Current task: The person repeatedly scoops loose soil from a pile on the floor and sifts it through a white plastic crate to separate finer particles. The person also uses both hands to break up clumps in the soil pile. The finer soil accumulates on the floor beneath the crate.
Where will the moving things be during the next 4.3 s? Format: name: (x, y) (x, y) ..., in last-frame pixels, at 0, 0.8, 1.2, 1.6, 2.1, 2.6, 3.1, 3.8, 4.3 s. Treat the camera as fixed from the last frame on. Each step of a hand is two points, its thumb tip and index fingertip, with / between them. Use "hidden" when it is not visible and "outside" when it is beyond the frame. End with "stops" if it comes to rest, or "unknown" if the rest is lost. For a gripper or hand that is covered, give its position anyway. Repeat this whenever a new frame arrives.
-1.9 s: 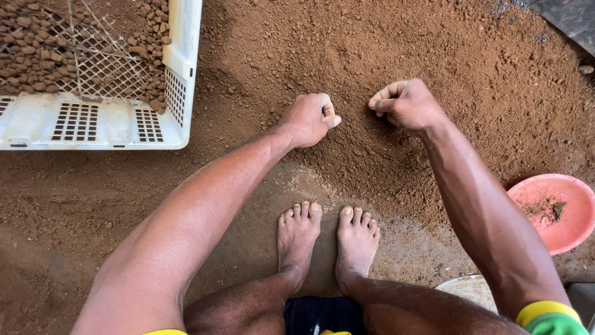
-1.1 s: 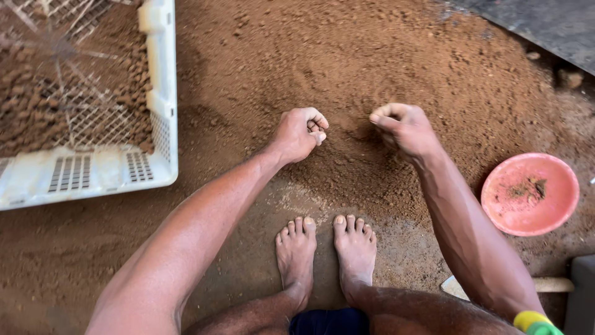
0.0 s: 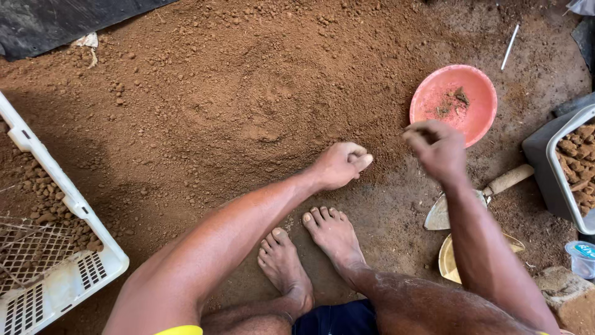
left hand: (369, 159)/(366, 161) (277, 121)/(264, 106) (200, 129)/(178, 118) (212, 147)/(169, 126) (211, 149)/(174, 126) (212, 150)/(175, 130) (212, 155)/(179, 133) (214, 155)/(180, 133) (205, 144)/(181, 127)
right hand: (407, 136)/(407, 133) (282, 75)/(277, 61) (340, 42)/(337, 29) (323, 90)/(319, 66) (269, 114)/(268, 112) (242, 120)/(241, 117) (235, 116)/(235, 115) (208, 99)/(210, 97) (358, 82)/(365, 80)

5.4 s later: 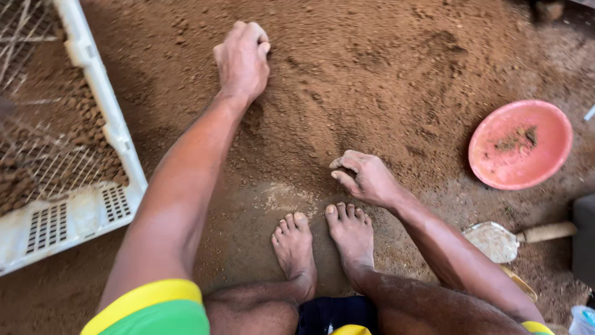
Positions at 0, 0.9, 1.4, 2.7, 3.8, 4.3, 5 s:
left hand: (269, 44)/(267, 45) (433, 68)/(460, 40) (264, 80)/(264, 56) (285, 71)/(269, 35) (317, 103)/(300, 73) (329, 144)/(329, 119) (306, 54)/(310, 42)
right hand: (335, 175)/(335, 169) (335, 208)/(326, 178) (390, 84)/(396, 48) (375, 69)/(406, 29) (372, 105)/(351, 76) (381, 132)/(380, 94) (388, 54)/(382, 53)

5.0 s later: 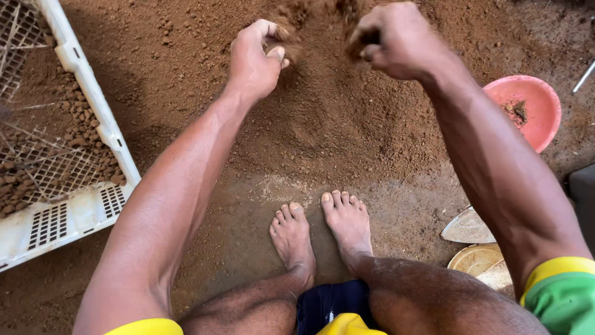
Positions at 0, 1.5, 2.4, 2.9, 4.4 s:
left hand: (282, 47)/(284, 34) (272, 123)/(266, 104) (286, 120)/(281, 103) (308, 98)/(308, 83) (354, 179)/(363, 175)
right hand: (361, 40)/(355, 40) (317, 59)/(313, 65) (338, 145)/(341, 143) (427, 126)/(427, 126) (403, 145)/(448, 123)

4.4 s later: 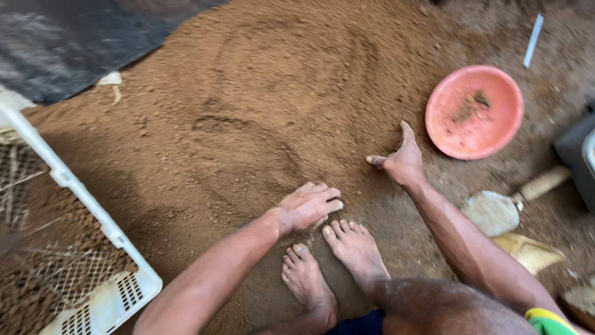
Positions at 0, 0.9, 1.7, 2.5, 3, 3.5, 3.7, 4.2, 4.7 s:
left hand: (329, 206)/(336, 200) (234, 152)/(228, 135) (202, 152)/(192, 139) (191, 155)/(181, 144) (188, 156)/(177, 146) (183, 170)/(174, 174) (200, 166)/(180, 180) (215, 103)/(211, 105) (147, 167)/(155, 181)
right hand: (369, 156)/(402, 123) (290, 230)/(265, 211) (241, 1)/outside outside (204, 13)/(206, 17) unknown

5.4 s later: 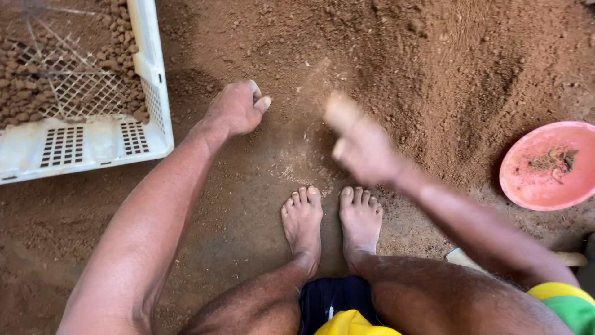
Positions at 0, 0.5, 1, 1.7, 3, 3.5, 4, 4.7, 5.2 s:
left hand: (271, 100)/(258, 102) (290, 108)/(280, 104) (245, 130)/(237, 130) (302, 105)/(297, 102) (361, 91)/(356, 87) (375, 76)/(371, 73) (385, 64)/(383, 59) (358, 75)/(358, 73) (374, 59)/(370, 56)
right hand: (337, 143)/(331, 109) (370, 72)/(371, 68) (381, 196)/(368, 174) outside unknown

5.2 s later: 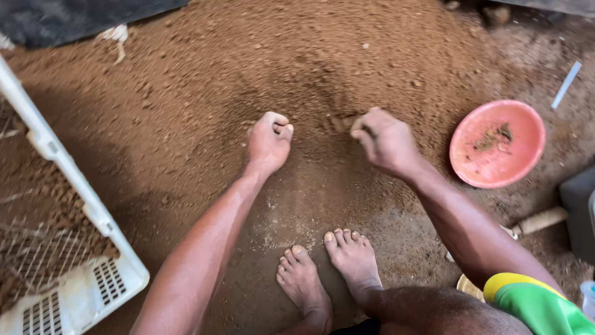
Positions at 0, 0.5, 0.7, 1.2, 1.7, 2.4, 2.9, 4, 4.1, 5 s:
white plastic crate: (46, 223) (46, 223) (46, 223) (46, 223) (46, 223) (46, 223) (46, 223) (46, 223) (46, 223) (278, 152)
left hand: (290, 127)/(285, 125) (354, 124)/(352, 119) (354, 126)/(353, 123) (353, 125)/(352, 121) (351, 124)/(349, 121) (348, 127)/(346, 123) (361, 143)/(359, 138) (130, 297)/(156, 293) (83, 319)/(101, 303) (178, 319)/(187, 298)
right hand: (359, 133)/(359, 131) (459, 119)/(463, 111) (415, 102)/(416, 97) (425, 91)/(426, 92) (424, 24)/(422, 23) (495, 56)/(494, 64) (521, 168)/(516, 180) (407, 160)/(400, 161) (375, 168)/(369, 168) (441, 81)/(426, 96)

